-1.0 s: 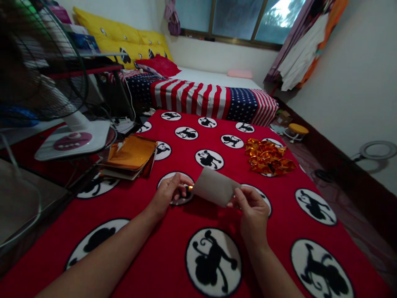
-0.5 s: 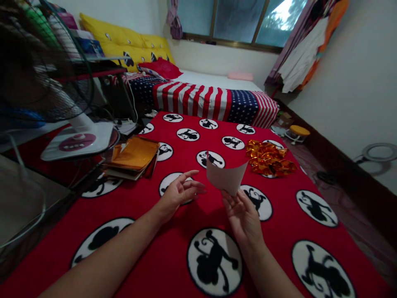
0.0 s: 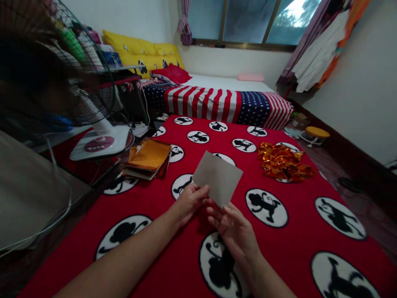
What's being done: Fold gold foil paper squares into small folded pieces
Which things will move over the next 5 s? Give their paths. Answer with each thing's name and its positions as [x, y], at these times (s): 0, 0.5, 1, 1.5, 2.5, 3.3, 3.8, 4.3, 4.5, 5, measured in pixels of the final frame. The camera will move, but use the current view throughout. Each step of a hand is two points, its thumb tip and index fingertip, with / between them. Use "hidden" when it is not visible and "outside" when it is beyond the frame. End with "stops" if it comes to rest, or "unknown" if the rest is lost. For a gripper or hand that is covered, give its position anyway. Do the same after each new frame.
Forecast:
gold foil paper square with white backing: [218, 178] [219, 200] [227, 191] [223, 195] [219, 191] [217, 194] stops
left hand: [210, 187]/[213, 188] [208, 191]/[206, 184] [205, 194]/[210, 173] [207, 193]/[211, 185] [210, 202]/[211, 198] [206, 192]/[203, 195] [206, 191]/[202, 196] [204, 187]/[200, 192] stops
right hand: [225, 207]/[221, 199] [234, 200]/[236, 190] [244, 199]/[242, 190] [236, 203]/[234, 193] [233, 203]/[228, 208] [229, 196]/[230, 202] [231, 194]/[232, 201] stops

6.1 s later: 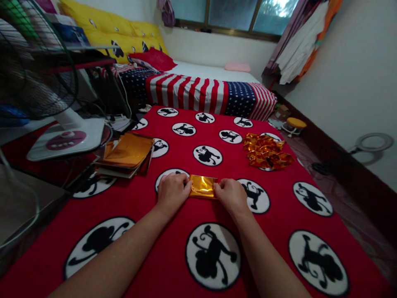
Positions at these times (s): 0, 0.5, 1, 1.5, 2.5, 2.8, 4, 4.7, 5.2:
left hand: [190, 181]/[186, 185] [190, 181]/[186, 172] [190, 180]/[187, 169] [202, 172]/[200, 172] [200, 173]/[198, 173] [200, 173]/[198, 173] [199, 173]/[198, 173] [197, 171]/[196, 174] [195, 172]/[193, 176]
right hand: [217, 184]/[219, 191] [217, 185]/[218, 187] [215, 178]/[219, 182] [216, 176]/[222, 179] [213, 177]/[216, 179] [213, 177]/[216, 178] [213, 177]/[216, 179] [213, 178]/[215, 180] [213, 179]/[214, 182]

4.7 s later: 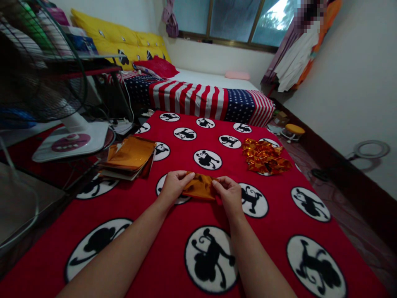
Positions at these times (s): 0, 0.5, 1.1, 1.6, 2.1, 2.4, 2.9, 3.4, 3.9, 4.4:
left hand: [197, 175]/[196, 177] [195, 175]/[193, 179] [193, 181]/[188, 180] [192, 185]/[196, 186] [196, 193]/[196, 186] [195, 192]/[196, 187] [192, 197]/[195, 188] [192, 197]/[196, 187] [192, 197]/[196, 187] [201, 201]/[196, 186]
right hand: [213, 181]/[215, 184] [213, 182]/[213, 186] [214, 186]/[212, 187] [214, 186]/[213, 185] [205, 186]/[202, 182] [199, 192]/[198, 187] [202, 199]/[205, 192] [210, 203]/[210, 193] [180, 228]/[204, 195] [183, 225]/[206, 195]

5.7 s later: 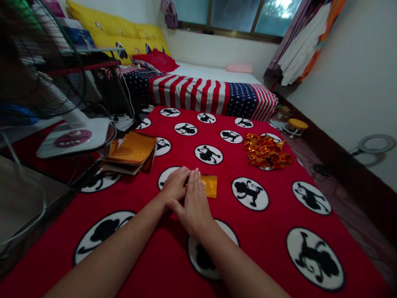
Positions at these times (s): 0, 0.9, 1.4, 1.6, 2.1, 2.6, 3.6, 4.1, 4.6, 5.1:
gold foil paper square with white backing: [203, 185] [200, 184] [199, 182] [199, 182] [202, 184] [200, 183] [209, 163] [211, 162] [213, 159] [211, 157]
left hand: [193, 182]/[193, 179] [194, 184]/[195, 180] [228, 214]/[230, 182] [222, 215]/[222, 182] [195, 187]/[198, 171] [195, 187]/[197, 171] [207, 157]/[197, 151] [208, 166]/[207, 166] [210, 164]/[207, 164] [211, 166]/[205, 171]
right hand: [167, 200]/[191, 172] [183, 211]/[202, 181] [204, 207]/[207, 183] [205, 207]/[210, 182] [195, 206]/[213, 181] [184, 211]/[200, 182] [217, 165]/[227, 153] [221, 165]/[229, 152] [211, 167]/[212, 173] [215, 168]/[215, 171]

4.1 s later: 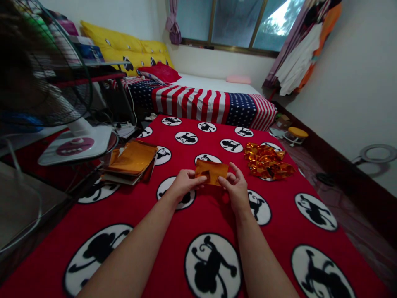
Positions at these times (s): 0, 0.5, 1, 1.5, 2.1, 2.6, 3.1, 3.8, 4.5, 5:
gold foil paper square with white backing: [212, 173] [213, 170] [211, 168] [215, 166] [208, 167] [208, 167] [212, 167] [207, 182] [210, 178] [209, 174]
left hand: [208, 178]/[207, 177] [210, 176]/[207, 175] [211, 177]/[205, 182] [203, 169]/[199, 173] [213, 181]/[211, 179] [208, 178]/[207, 177] [201, 176]/[201, 180] [205, 172]/[204, 175] [204, 174]/[204, 169] [206, 177]/[204, 170]
right hand: [221, 176]/[229, 163] [211, 179]/[212, 184] [215, 179]/[216, 183] [221, 178]/[222, 183] [214, 179]/[215, 183] [214, 179]/[215, 185] [219, 179]/[221, 184] [217, 179]/[215, 179] [220, 177]/[219, 179] [215, 179]/[218, 174]

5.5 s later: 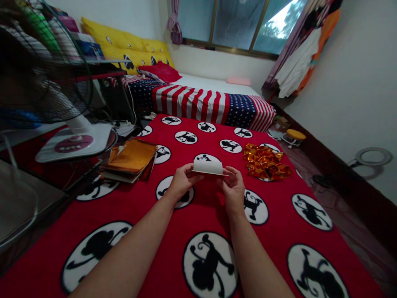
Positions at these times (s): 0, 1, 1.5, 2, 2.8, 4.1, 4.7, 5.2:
gold foil paper square with white backing: [208, 170] [207, 176] [205, 179] [205, 172] [203, 176] [202, 182] stops
left hand: [206, 178]/[203, 167] [205, 174]/[204, 169] [200, 169]/[201, 170] [191, 162]/[201, 167] [197, 167]/[195, 167] [195, 193]/[198, 193] [194, 191]/[192, 194] [191, 188]/[190, 192]
right hand: [218, 178]/[227, 169] [217, 178]/[223, 168] [219, 177]/[217, 177] [218, 178]/[221, 175] [217, 184]/[215, 182] [214, 194]/[212, 196] [213, 193]/[215, 194] [215, 189]/[217, 195]

